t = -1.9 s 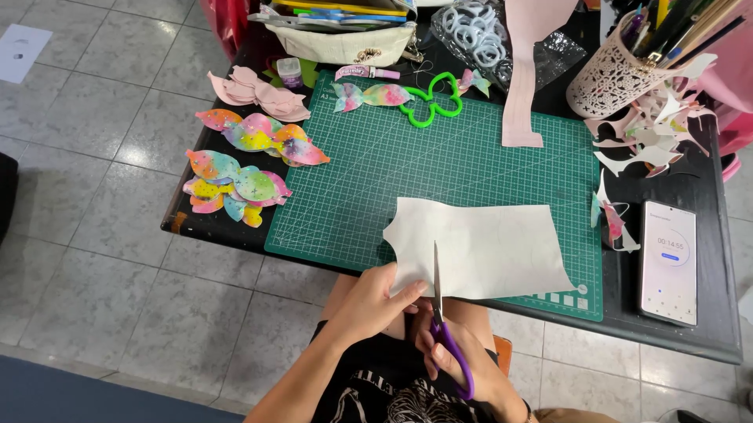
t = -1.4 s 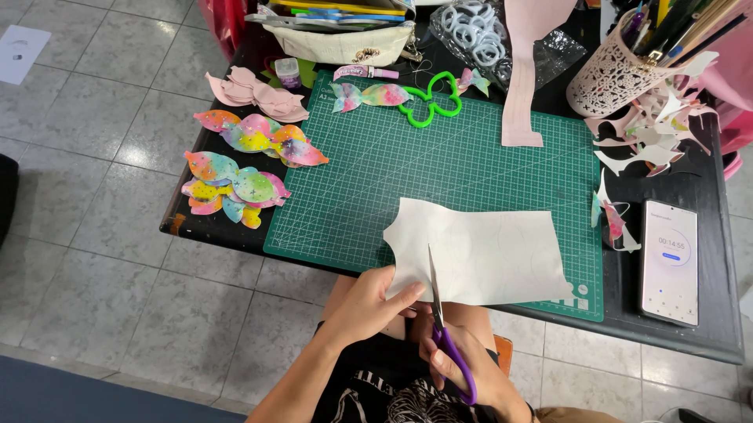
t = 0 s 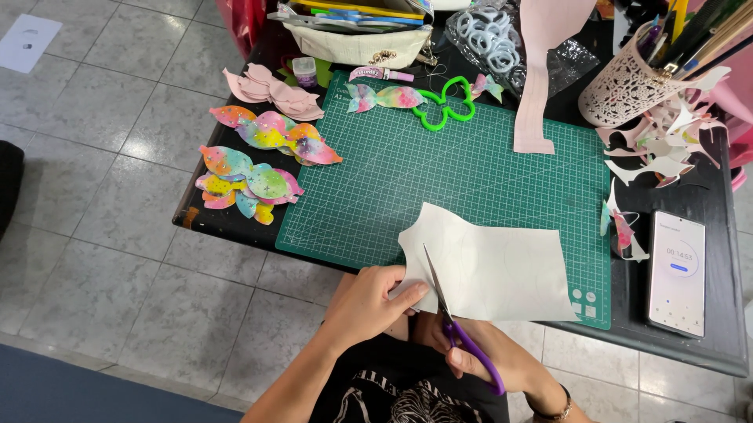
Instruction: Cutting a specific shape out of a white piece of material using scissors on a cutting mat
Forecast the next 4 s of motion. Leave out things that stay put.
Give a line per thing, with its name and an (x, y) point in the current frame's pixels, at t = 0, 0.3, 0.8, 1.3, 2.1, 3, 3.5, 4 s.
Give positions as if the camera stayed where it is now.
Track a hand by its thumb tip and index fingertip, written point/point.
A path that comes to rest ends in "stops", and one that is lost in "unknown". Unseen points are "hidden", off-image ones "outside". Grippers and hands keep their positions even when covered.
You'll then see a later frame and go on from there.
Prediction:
purple-handled scissors: (448, 321) (451, 321) (469, 327) (454, 308) (457, 307) (461, 302) (461, 303) (444, 317)
large white sheet of material: (488, 269) (486, 267) (476, 251) stops
left hand: (428, 286)/(384, 298) (425, 285)/(386, 304) (421, 266)/(381, 282) (429, 274)/(387, 289) (430, 277)/(383, 292) (429, 279)/(381, 294) (430, 280)/(386, 298) (417, 272)/(424, 283)
right hand: (448, 352)/(448, 358) (444, 352)/(453, 358) (472, 362)/(477, 371) (453, 343)/(463, 347) (456, 344)/(469, 341) (460, 343)/(487, 331) (459, 343)/(485, 332) (436, 343)/(437, 355)

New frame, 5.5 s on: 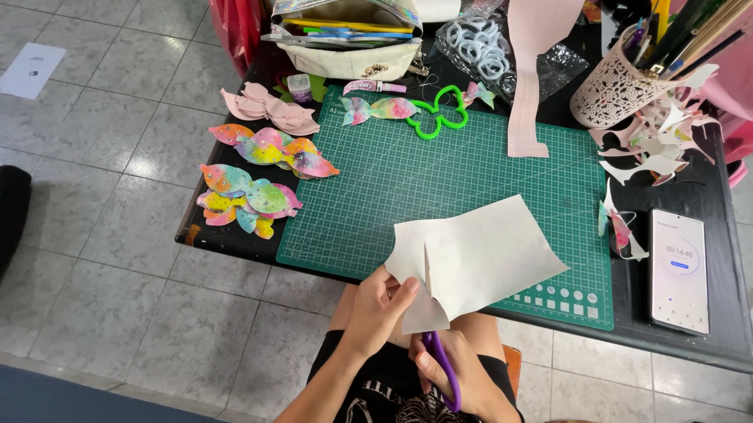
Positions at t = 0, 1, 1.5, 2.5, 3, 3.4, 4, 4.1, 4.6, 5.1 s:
purple-handled scissors: (432, 331) (442, 345) (443, 344) (441, 333) (442, 329) (442, 330) (442, 328) (441, 328) (441, 323) (445, 320)
large white sheet of material: (478, 255) (490, 262) (488, 259) (488, 262) (487, 266) (487, 268) (486, 279) stops
left hand: (417, 281)/(424, 273) (432, 293)/(440, 285) (429, 291)/(440, 281) (426, 283)/(434, 283) (423, 284)/(432, 288) stops
right hand: (413, 351)/(421, 368) (432, 362)/(419, 366) (432, 362)/(426, 368) (428, 355)/(413, 358) (432, 353)/(422, 373) (429, 358)/(421, 364) (438, 356)/(406, 326) (438, 355)/(416, 380) (435, 354)/(416, 362) (442, 353)/(435, 364)

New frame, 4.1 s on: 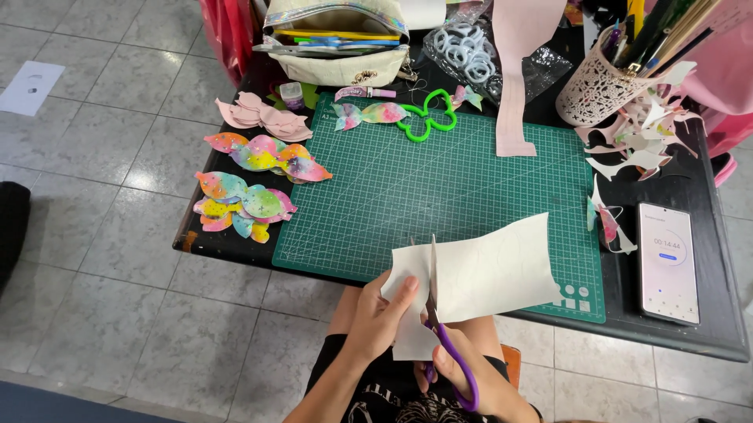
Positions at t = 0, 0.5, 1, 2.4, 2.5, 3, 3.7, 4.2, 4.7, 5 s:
purple-handled scissors: (434, 322) (435, 317) (438, 313) (447, 312) (447, 312) (450, 312) (451, 309) (450, 305) (438, 298) (440, 289)
large white sheet of material: (476, 273) (472, 267) (474, 271) (475, 269) (475, 269) (479, 274) (484, 280) (485, 274) (490, 287) (491, 282)
left hand: (416, 277)/(427, 292) (414, 276)/(425, 286) (418, 278)/(426, 289) (419, 272)/(429, 291) (420, 273)/(433, 285) (421, 277)/(429, 295) (423, 281)/(400, 305) (418, 264)/(399, 296) (419, 259)/(404, 288) (425, 250)/(406, 279)
right hand: (431, 347)/(412, 374) (429, 347)/(412, 357) (434, 343)/(430, 357) (443, 350)/(454, 355) (445, 349)/(453, 354) (448, 347)/(462, 346) (454, 346)/(463, 340) (449, 339)/(460, 338) (421, 321)/(427, 331) (424, 313)/(428, 322)

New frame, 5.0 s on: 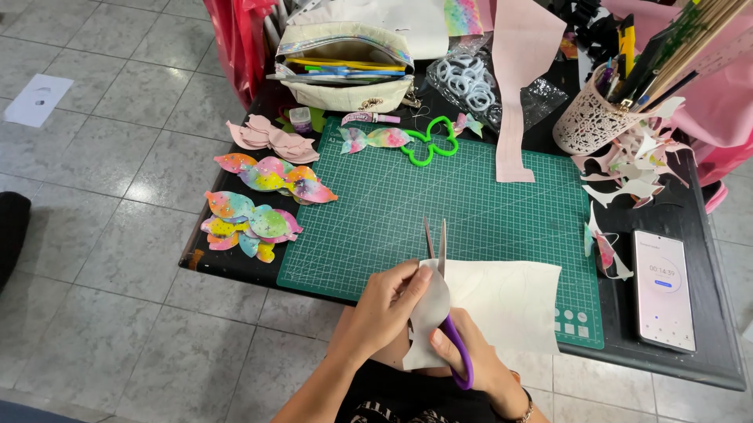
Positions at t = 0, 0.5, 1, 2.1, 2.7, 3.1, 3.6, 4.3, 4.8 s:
purple-handled scissors: (444, 310) (443, 285) (455, 258) (527, 330) (524, 329) (529, 331) (534, 344) (537, 347) (540, 348)
large white sheet of material: (494, 304) (488, 280) (480, 265) stops
white bow-shaped cutout: hidden hidden (419, 277) (467, 275) (471, 283) (474, 283) (519, 249) (526, 251) (529, 254)
left hand: (429, 272)/(410, 300) (431, 245)/(410, 274) (425, 245)/(422, 258) (514, 283)/(503, 323) (521, 292)/(461, 319) (527, 302)/(517, 323) (526, 290)/(521, 290) (527, 294)/(514, 300) (528, 297)/(521, 299)
right hand: (428, 334)/(431, 343) (421, 304)/(419, 320) (435, 277)/(442, 292) (510, 367)/(496, 360) (504, 358)/(504, 359) (504, 357)/(506, 362) (515, 373)/(524, 373) (520, 378)/(533, 380) (521, 379)/(533, 385)

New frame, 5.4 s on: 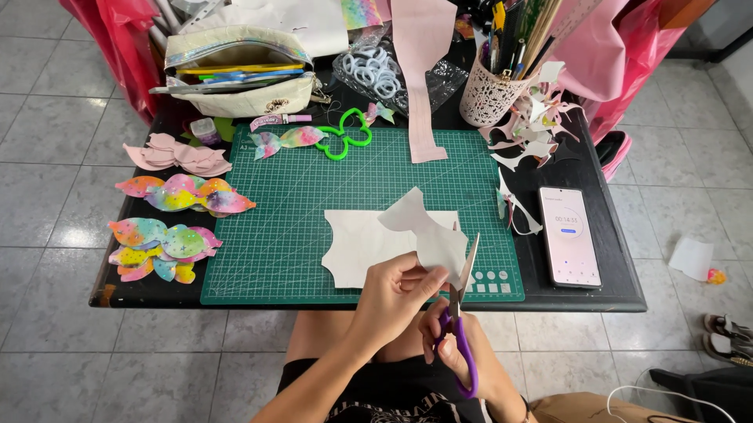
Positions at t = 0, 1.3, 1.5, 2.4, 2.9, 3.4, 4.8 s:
white bow-shaped cutout: (429, 234) (428, 236) (429, 236) (437, 246) (436, 247) (447, 244) (452, 250)
left hand: (446, 275)/(451, 270) (441, 278)/(446, 273) (441, 270)/(438, 283) (444, 278)/(409, 298) (442, 277)/(406, 294) (445, 267)/(439, 254) (446, 265)/(433, 283)
right hand: (442, 342)/(434, 341) (443, 344)/(445, 349) (437, 344)/(444, 363) (446, 350)/(449, 346) (442, 346)/(452, 351) (440, 340)/(449, 343) (449, 341)/(456, 342)

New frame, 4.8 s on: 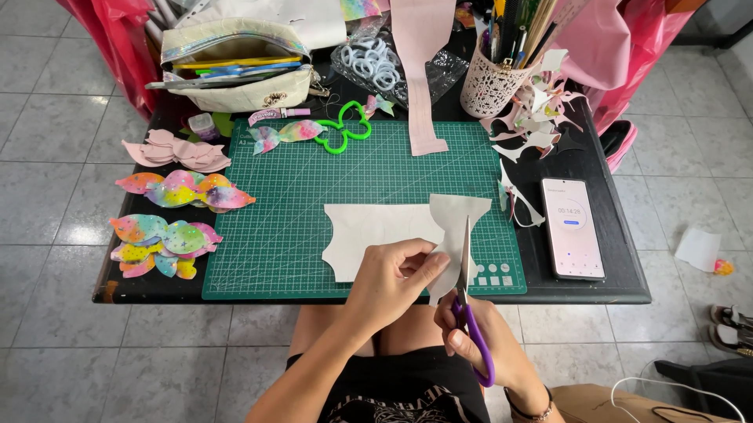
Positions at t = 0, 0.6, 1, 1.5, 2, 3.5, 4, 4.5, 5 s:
white bow-shaped cutout: (453, 243) (457, 248) (458, 252) (457, 258) (457, 261) (455, 272) (455, 271) (463, 284) (470, 282)
left hand: (447, 259)/(434, 276) (451, 266)/(433, 285) (451, 264)/(452, 271) (451, 265)/(452, 273) (450, 268)/(452, 275) (452, 269)/(454, 276) (454, 265)/(451, 277) (462, 276)/(459, 285) (464, 259)/(462, 262)
right hand: (450, 334)/(458, 336) (457, 339)/(468, 338) (457, 341)/(476, 343) (456, 341)/(476, 341) (456, 341)/(473, 339) (438, 327)/(438, 350) (435, 330)/(448, 343) (442, 332)/(451, 347) (440, 334)/(455, 332)

